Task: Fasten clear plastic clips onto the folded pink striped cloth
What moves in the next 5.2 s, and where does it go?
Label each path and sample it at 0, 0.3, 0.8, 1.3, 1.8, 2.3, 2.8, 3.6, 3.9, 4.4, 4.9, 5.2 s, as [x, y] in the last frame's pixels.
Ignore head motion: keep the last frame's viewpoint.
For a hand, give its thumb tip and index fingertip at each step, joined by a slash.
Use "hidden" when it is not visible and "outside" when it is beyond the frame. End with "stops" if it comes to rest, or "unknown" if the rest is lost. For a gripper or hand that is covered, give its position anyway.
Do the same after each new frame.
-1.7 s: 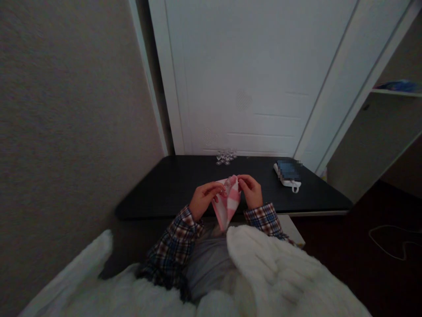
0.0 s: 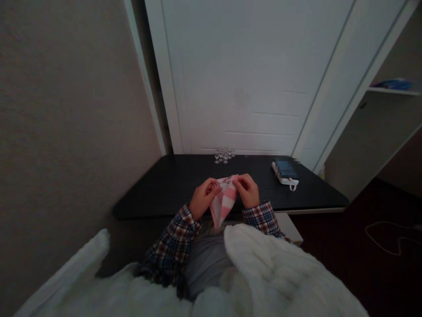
left hand: [221, 188]/[220, 188] [217, 184]/[219, 196] [223, 191]/[222, 185] [218, 186]/[221, 192] [218, 185]/[222, 182] [218, 184]/[221, 193] [224, 192]/[221, 182] [222, 193]/[221, 186] [222, 192]/[221, 187] [222, 192]/[220, 187] [219, 190]/[217, 180] [220, 189]/[220, 183]

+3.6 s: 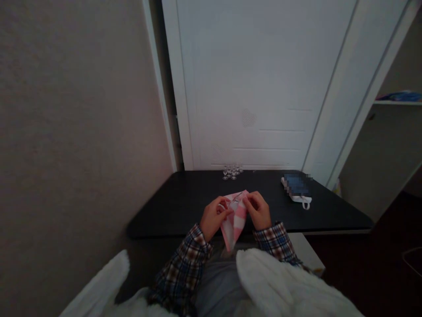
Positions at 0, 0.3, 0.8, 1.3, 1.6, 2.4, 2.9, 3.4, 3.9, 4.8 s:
left hand: [232, 210]/[231, 204] [232, 210]/[230, 205] [231, 209]/[230, 204] [229, 208]/[227, 197] [230, 207]/[229, 200] [224, 201]/[225, 194] [225, 202]/[223, 197] [229, 208]/[228, 204] [230, 212]/[231, 207] [225, 206]/[224, 201]
right hand: [244, 199]/[242, 201] [244, 199]/[242, 202] [244, 199]/[242, 201] [243, 199]/[241, 201] [244, 198]/[242, 201] [241, 200]/[239, 201] [240, 201]/[237, 202] [237, 203]/[236, 204] [235, 206]/[232, 205] [235, 208]/[233, 208]

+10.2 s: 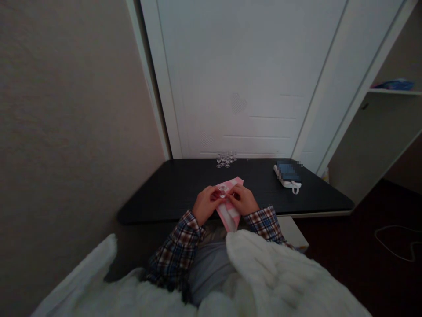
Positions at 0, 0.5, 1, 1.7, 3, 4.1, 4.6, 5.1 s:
clear plastic ring clip: [222, 191] [222, 191] [222, 191] [220, 190] [211, 188] [220, 191] stops
left hand: [225, 200]/[224, 191] [225, 199]/[224, 191] [225, 199]/[224, 190] [225, 197]/[222, 191] [217, 189]/[211, 179] [224, 196]/[223, 186] [225, 197]/[226, 192] [225, 198]/[226, 190]
right hand: [228, 196]/[228, 198] [228, 195]/[227, 195] [228, 196]/[226, 196] [229, 195]/[228, 196] [237, 190]/[234, 191] stops

